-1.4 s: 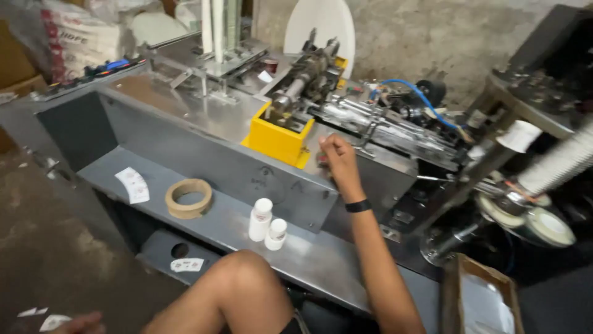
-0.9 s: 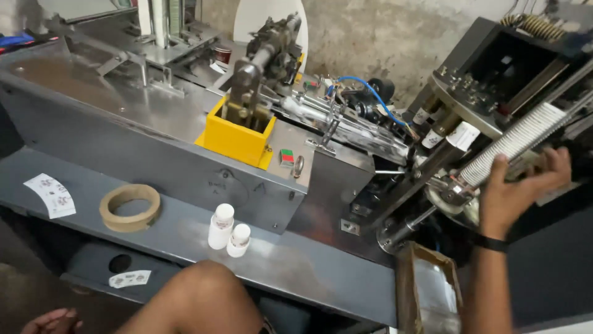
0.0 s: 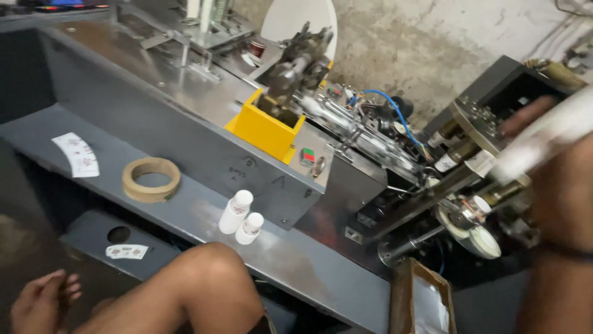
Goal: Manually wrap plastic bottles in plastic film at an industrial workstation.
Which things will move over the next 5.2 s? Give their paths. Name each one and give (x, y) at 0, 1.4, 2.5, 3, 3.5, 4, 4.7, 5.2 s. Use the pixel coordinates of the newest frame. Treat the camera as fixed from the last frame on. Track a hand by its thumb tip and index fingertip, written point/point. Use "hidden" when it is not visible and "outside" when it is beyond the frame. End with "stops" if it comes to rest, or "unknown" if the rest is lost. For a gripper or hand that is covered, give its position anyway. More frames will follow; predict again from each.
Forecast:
stack of white paper cups: (547, 135) (352, 210) (266, 190) (293, 173) (273, 187) (290, 172) (275, 224) (291, 209)
left hand: (58, 276)/(63, 278) (58, 278)/(66, 279) (57, 278)/(65, 277) (51, 280)/(61, 280) (52, 280)/(61, 280) (49, 286)/(60, 286) (55, 282)/(63, 282) (54, 282)/(63, 282)
right hand: (510, 119)/(548, 75) (300, 234)/(313, 210) (245, 226)/(264, 189) (263, 213)/(286, 180) (250, 221)/(272, 185) (265, 215)/(291, 181) (251, 253)/(268, 225) (273, 230)/(293, 205)

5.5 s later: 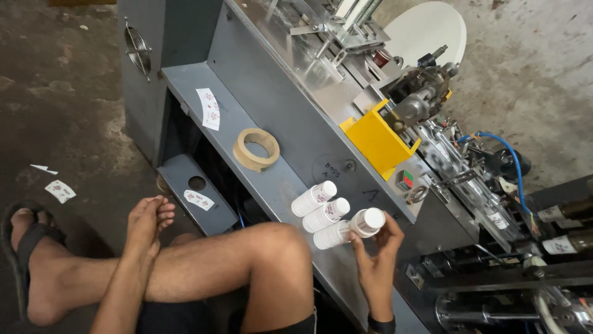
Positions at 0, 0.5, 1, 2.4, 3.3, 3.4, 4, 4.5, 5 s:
stack of white paper cups: (367, 223) (355, 223) (408, 237) (386, 242) stops
clear plastic sleeve: hidden hidden hidden outside (322, 301) (316, 300) (306, 315) (357, 289) (298, 322)
left hand: (158, 198)/(163, 201) (158, 197)/(162, 200) (158, 197)/(162, 200) (210, 230)/(219, 226) (296, 307)/(299, 302) (294, 298)/(297, 299) (297, 305)/(298, 293) (312, 323)/(313, 319) (292, 309)/(295, 304)
right hand: (352, 234)/(381, 215) (346, 235)/(370, 214) (384, 245)/(420, 231) outside (363, 288)/(364, 280) (356, 288)/(363, 274) (315, 310)/(320, 304) (378, 287)/(375, 280) (317, 303)/(324, 285)

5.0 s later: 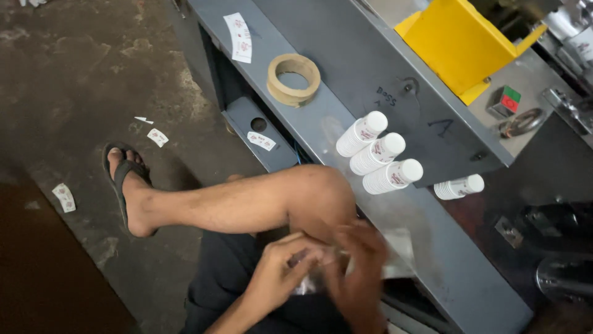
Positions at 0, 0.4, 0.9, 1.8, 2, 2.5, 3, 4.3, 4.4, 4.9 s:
clear plastic sleeve: (320, 269) (312, 253) (296, 266) (232, 222) (277, 246) (284, 210) (288, 216) (301, 233) (302, 230) (301, 222)
left hand: (313, 256)/(318, 251) (298, 269)/(303, 266) (285, 268)/(289, 265) (232, 256)/(229, 250) (287, 293)/(282, 286) (301, 251)/(293, 251) (311, 253)/(304, 254) (313, 252)/(305, 253) (311, 250)/(303, 251) (288, 242)/(284, 236)
right hand: (345, 253)/(353, 234) (304, 261)/(317, 221) (270, 300)/(291, 238) (342, 254)/(340, 258) (339, 268)/(335, 264) (307, 269)/(330, 247) (325, 246)/(334, 233) (330, 239)/(329, 230) (333, 238)/(332, 228) (329, 259)/(322, 258)

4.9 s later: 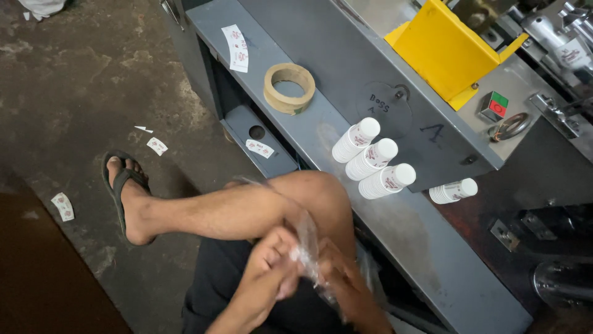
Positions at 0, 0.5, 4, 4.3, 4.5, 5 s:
short stack of white paper cups: (386, 182) (386, 182) (341, 305) (332, 296) stops
clear plastic sleeve: (298, 232) (335, 233) (358, 281) (343, 284) (340, 286) (335, 300)
left hand: (286, 252)/(282, 246) (339, 265)/(340, 251) unknown
right hand: (327, 269)/(320, 267) (354, 269)/(355, 258) (379, 280)/(369, 268) (371, 305)/(354, 284) (350, 307)/(344, 289) (351, 296)/(363, 279)

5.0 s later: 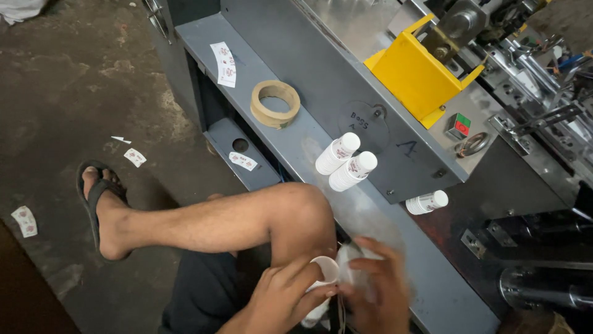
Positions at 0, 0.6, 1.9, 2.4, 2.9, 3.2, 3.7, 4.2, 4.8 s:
short stack of white paper cups: (352, 172) (352, 172) (352, 172) (352, 172) (352, 172) (352, 172) (352, 172) (376, 184) (408, 225)
clear plastic sleeve: (357, 269) hidden hidden hidden (291, 252) (274, 261) (362, 125) (379, 180) (418, 221)
right hand: (334, 291)/(345, 275) (323, 306)/(332, 266) unknown

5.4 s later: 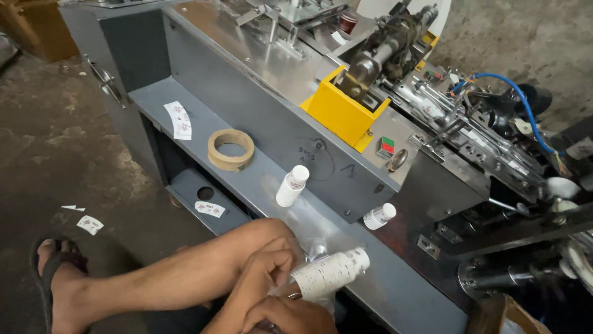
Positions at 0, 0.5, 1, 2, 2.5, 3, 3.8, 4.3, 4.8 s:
short stack of white paper cups: (329, 273) (306, 301) (288, 315) (282, 309) hidden hidden hidden hidden hidden
clear plastic sleeve: (334, 271) (310, 291) (296, 301) (284, 309) hidden hidden hidden hidden hidden
clear plastic sleeve: hidden hidden (307, 252) (312, 269) (371, 270) (369, 262) (205, 221) (167, 199) (201, 241)
left hand: (290, 283)/(274, 277) (312, 330)/(310, 311) outside/(288, 326) (289, 308)/(287, 289) unknown
right hand: (252, 330)/(259, 327) (312, 292)/(312, 282) (329, 293)/(318, 291) (303, 309)/(306, 290) (375, 279)/(380, 265) outside/(325, 283) (511, 285)/(510, 281) outside outside

